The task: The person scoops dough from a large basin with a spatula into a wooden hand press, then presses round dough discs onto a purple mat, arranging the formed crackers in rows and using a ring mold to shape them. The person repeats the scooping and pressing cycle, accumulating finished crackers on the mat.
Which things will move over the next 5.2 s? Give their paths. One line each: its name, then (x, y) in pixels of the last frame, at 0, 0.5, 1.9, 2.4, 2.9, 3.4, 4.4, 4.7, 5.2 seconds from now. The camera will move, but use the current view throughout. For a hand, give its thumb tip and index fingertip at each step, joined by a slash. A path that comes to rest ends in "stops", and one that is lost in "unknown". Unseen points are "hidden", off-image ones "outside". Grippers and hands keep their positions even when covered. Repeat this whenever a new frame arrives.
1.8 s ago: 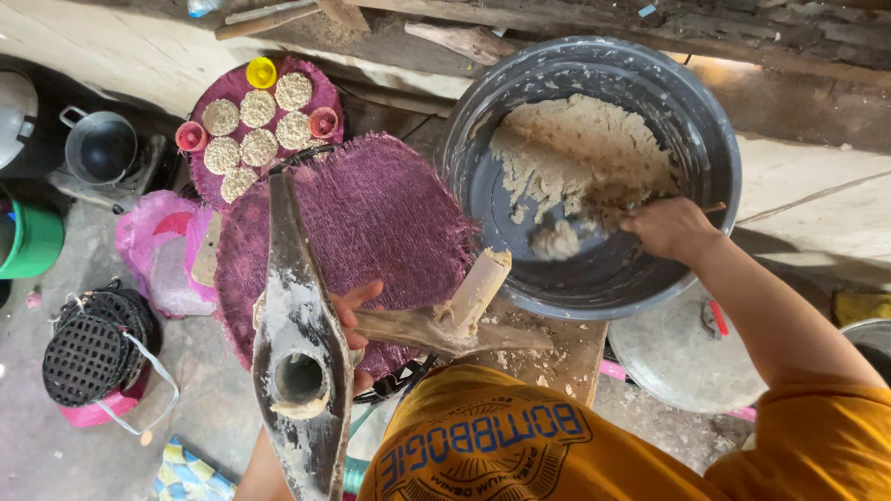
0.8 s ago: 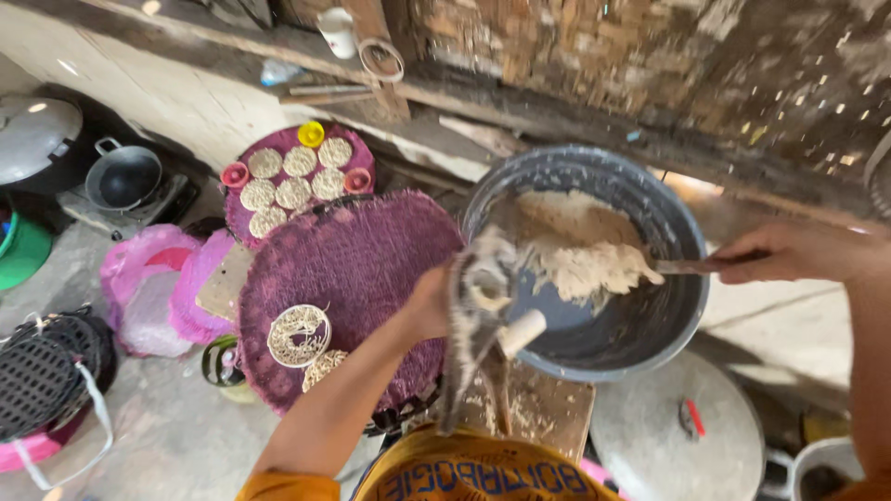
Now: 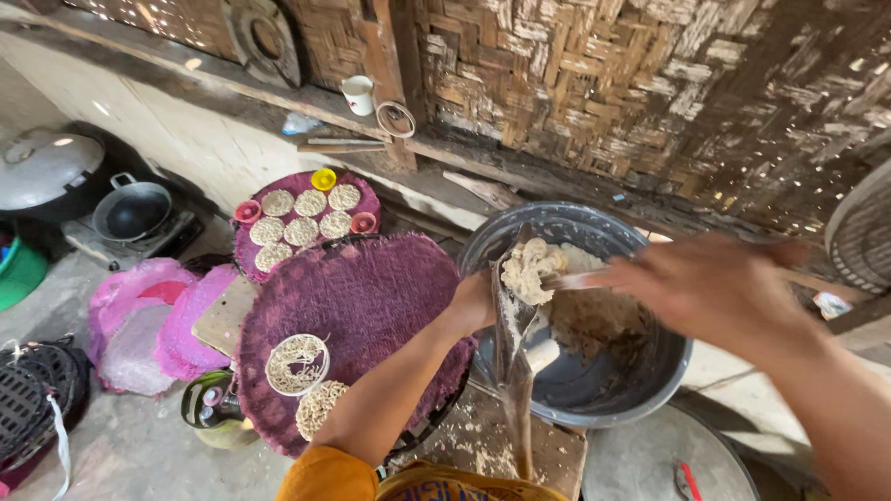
wooden press body with metal barrel: (512, 299) (521, 310) (494, 297) (511, 298) (478, 289) (499, 295) (520, 265) (535, 269) (543, 272)
wooden press plunger: (521, 383) (515, 368) (509, 370) (509, 371) (500, 372) (508, 377) (536, 343) (539, 342) (543, 355)
long wooden spatula: (613, 277) (636, 274) (628, 282) (619, 262) (641, 241) (615, 261) (645, 272) (612, 298) (623, 297)
left hand: (516, 296)/(513, 275) (521, 307)/(516, 284) (499, 291)/(494, 278) (508, 299)/(506, 285) (499, 296)/(502, 262) (503, 294)/(503, 276) (541, 262)/(546, 227) (542, 256)/(539, 232) (545, 272)/(543, 250)
right hand: (651, 282)/(606, 271) (659, 279)/(663, 263) (663, 280)/(667, 256) (637, 265)/(647, 252) (660, 247)/(677, 228) (628, 266)/(642, 249) (657, 294)/(667, 290) (613, 302)/(631, 295) (620, 299)/(638, 293)

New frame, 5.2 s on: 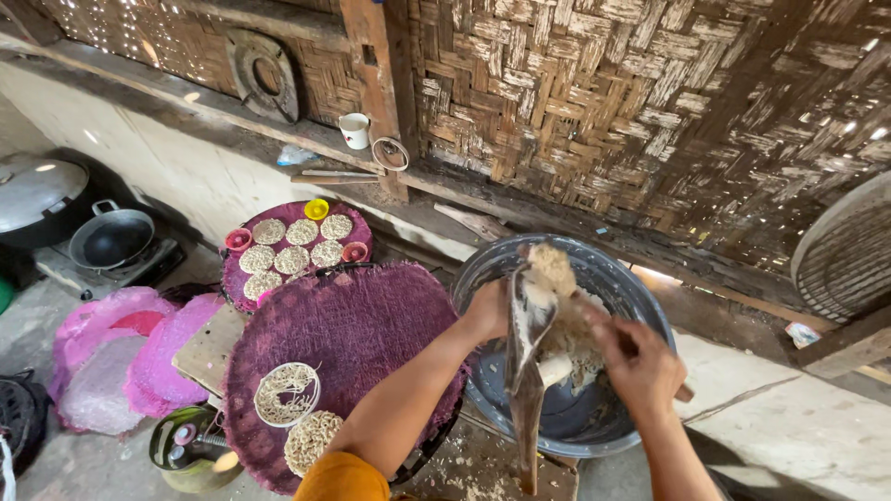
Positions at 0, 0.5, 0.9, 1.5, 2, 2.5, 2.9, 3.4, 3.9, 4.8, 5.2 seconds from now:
wooden press body with metal barrel: (528, 303) (401, 273) (346, 327) (354, 370) (349, 355) (330, 357) (366, 358) (355, 383) (350, 377) (244, 462) (246, 461)
wooden press plunger: (529, 387) (469, 371) (478, 393) (365, 361) (390, 334) (372, 319) (392, 328) (375, 359) (372, 350) (171, 442) (178, 439)
long wooden spatula: (606, 327) (603, 358) (600, 404) stops
left hand: (529, 303)/(528, 281) (425, 280)/(434, 259) (355, 372)/(349, 269) (368, 389)/(359, 352) (372, 368)/(358, 331) (198, 256)/(255, 208) (248, 268)/(266, 259) (225, 296)/(251, 289) (207, 296)/(261, 265) (245, 407)/(211, 363) (249, 404)/(214, 361)
right hand: (602, 329)/(620, 323) (593, 358)/(600, 355) (539, 411)/(465, 403) (381, 455)/(363, 360) (413, 383)/(415, 347) (434, 360)/(400, 364) (452, 362)/(449, 379) (426, 399)/(435, 408) (433, 394)/(430, 402) (364, 462)/(369, 386) (369, 436)/(385, 372)

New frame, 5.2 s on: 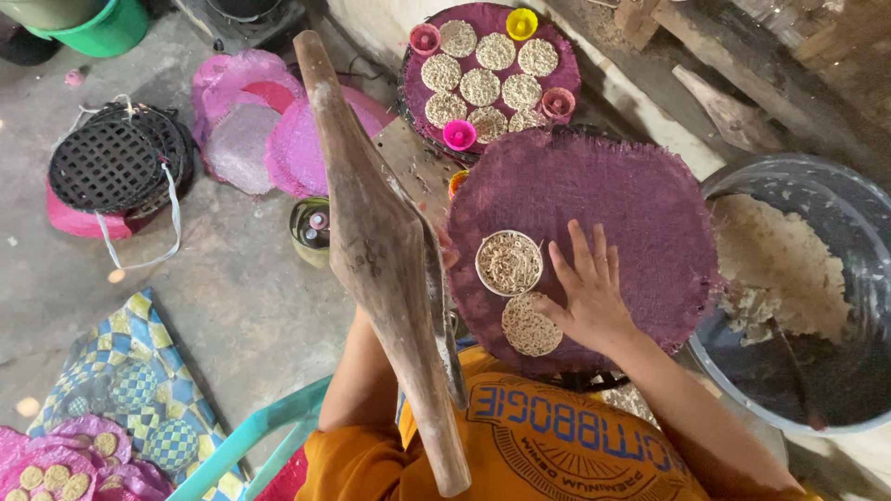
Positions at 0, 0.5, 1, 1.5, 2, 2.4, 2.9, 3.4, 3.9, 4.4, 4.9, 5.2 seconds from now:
wooden press body with metal barrel: (440, 299) (440, 296) (443, 294) (445, 298) (444, 297) (445, 294) (449, 291) (454, 307) (452, 305) (490, 254) (527, 203) (562, 187)
wooden press plunger: (380, 257) (380, 255) (385, 253) (387, 251) (386, 251) (388, 253) (396, 250) (398, 252) (397, 250) (427, 233) (574, 175) (606, 161)
white plastic ring mold: (510, 263) (510, 263) (510, 263) (510, 263) (510, 263) (510, 263) (510, 263) (514, 263) (522, 206) (512, 201) stops
left hand: (447, 245)/(420, 190) (437, 237)/(408, 184) (440, 234)/(408, 182) (441, 234)/(408, 183) (439, 237)/(408, 187) (443, 240)/(412, 190) (445, 238)/(414, 189) (444, 239)/(411, 190) (441, 233)/(409, 187) (456, 237)/(425, 188) (411, 25)/outside (447, 25)/outside
right hand: (532, 306)/(554, 246) (533, 301)/(532, 255) (529, 295)/(537, 242) (531, 320)/(545, 256) (525, 275)/(534, 234) (531, 279)/(537, 231) (542, 256)/(549, 256) (549, 252)/(555, 251) (560, 199)/(568, 201) (548, 198)/(565, 176) (635, 201)/(565, 233) (652, 176)/(608, 216)

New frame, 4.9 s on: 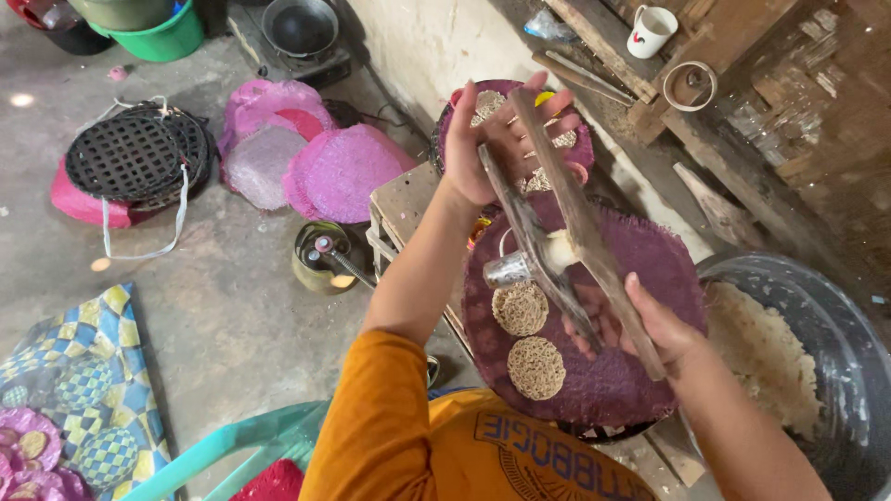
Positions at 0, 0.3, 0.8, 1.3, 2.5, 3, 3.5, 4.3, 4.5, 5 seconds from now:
wooden press body with metal barrel: (539, 257) (569, 249) (549, 237) (568, 246) hidden (434, 308) (415, 329) (439, 363) (502, 367) (661, 375)
wooden press plunger: (585, 239) (611, 233) (576, 218) (599, 238) (518, 215) (391, 275) (367, 297) (395, 310) (458, 315) (758, 391)
white plastic ring mold: (518, 250) (518, 250) (518, 250) (518, 250) (518, 250) (522, 246) (585, 274) (575, 361) (592, 379) (592, 379)
left hand: (466, 91)/(539, 85) (492, 96)/(555, 77) (461, 88)/(517, 79) (501, 111)/(549, 117) (524, 229)/(514, 206) (432, 280)/(409, 243) (418, 289)/(393, 252) (461, 311)/(445, 275) (493, 328)/(483, 293) (621, 370)/(628, 354)
right hand: (635, 271)/(567, 292) (650, 254)/(606, 284) (614, 246)/(585, 276) (638, 267)/(622, 304) (575, 235)/(550, 239) (549, 245)/(557, 247) (612, 279)/(618, 276) (606, 359)/(610, 357) (628, 350)/(635, 328) (707, 407)/(747, 376)

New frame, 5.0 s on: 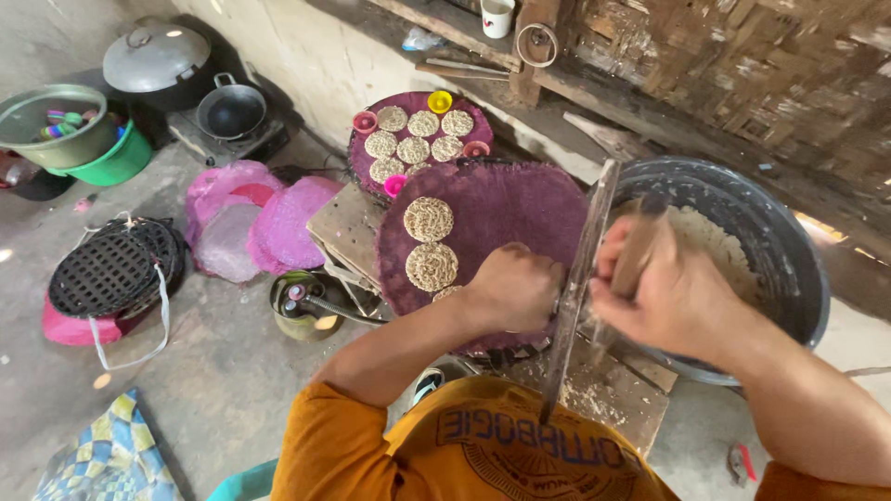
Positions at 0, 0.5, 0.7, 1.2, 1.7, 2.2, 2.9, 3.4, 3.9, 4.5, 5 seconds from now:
wooden press body with metal barrel: (578, 289) (573, 271) (597, 243) (553, 206) (583, 217) (622, 226) (498, 248) (500, 263) (503, 265) (564, 264) (634, 275)
wooden press plunger: (629, 264) (867, 267) (809, 278) (685, 258) (649, 255) (675, 236) (644, 252) (646, 262) (653, 269) (595, 327) (619, 336)
long wooden spatula: (714, 334) (714, 334) (714, 334) (706, 337) (699, 340) (695, 342) (693, 322) (656, 316) (641, 314) (754, 304) (775, 239)
left hand: (544, 298)/(545, 282) (587, 293)/(607, 248) (637, 275)/(647, 238) (590, 209)/(593, 196) (581, 181)/(614, 176) (636, 241)/(646, 187) (559, 280)/(545, 225) (557, 281)/(547, 241) (561, 284)/(557, 258) (580, 286)/(581, 248) (633, 267)/(630, 251)
right hand: (598, 294)/(616, 255) outside outside (696, 296)/(700, 278) (705, 350)/(710, 353) (743, 358)/(735, 358) (712, 339)/(706, 331) (668, 343)/(671, 345) (624, 342)/(621, 332) (805, 338)/(770, 328) (881, 251)/(858, 212)

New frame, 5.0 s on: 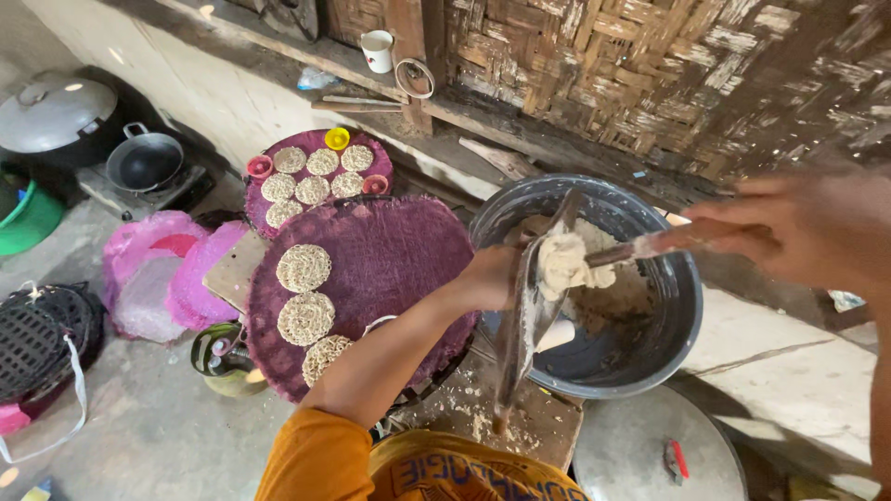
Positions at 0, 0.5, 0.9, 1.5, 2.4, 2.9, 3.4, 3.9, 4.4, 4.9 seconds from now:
wooden press body with metal barrel: (533, 292) (491, 263) (510, 280) (480, 259) (501, 267) (513, 280) (517, 257) (498, 248) (508, 246) (521, 254)
wooden press plunger: (526, 355) (505, 343) (510, 346) (497, 339) (505, 341) (510, 341) (529, 320) (524, 308) (529, 313) (531, 323)
long wooden spatula: (643, 246) (635, 222) (623, 243) (630, 240) (619, 245) (583, 249) (626, 201) (600, 286) (589, 290) (589, 287)
left hand: (531, 284)/(528, 269) (503, 259)/(503, 233) (513, 277)/(514, 248) (494, 263)/(498, 241) (503, 264)/(500, 240) (517, 271)/(512, 248) (523, 253)/(517, 230) (509, 240)/(501, 217) (515, 232)/(514, 217) (520, 246)/(514, 234)
right hand: (727, 250)/(707, 214) (689, 239)/(707, 198) (665, 253)/(679, 218) (670, 255)/(696, 222) (661, 255)/(688, 228) (593, 257)/(606, 241) (642, 229)/(647, 213) (616, 304)/(622, 294) (589, 291)/(606, 287) (594, 295)/(609, 286)

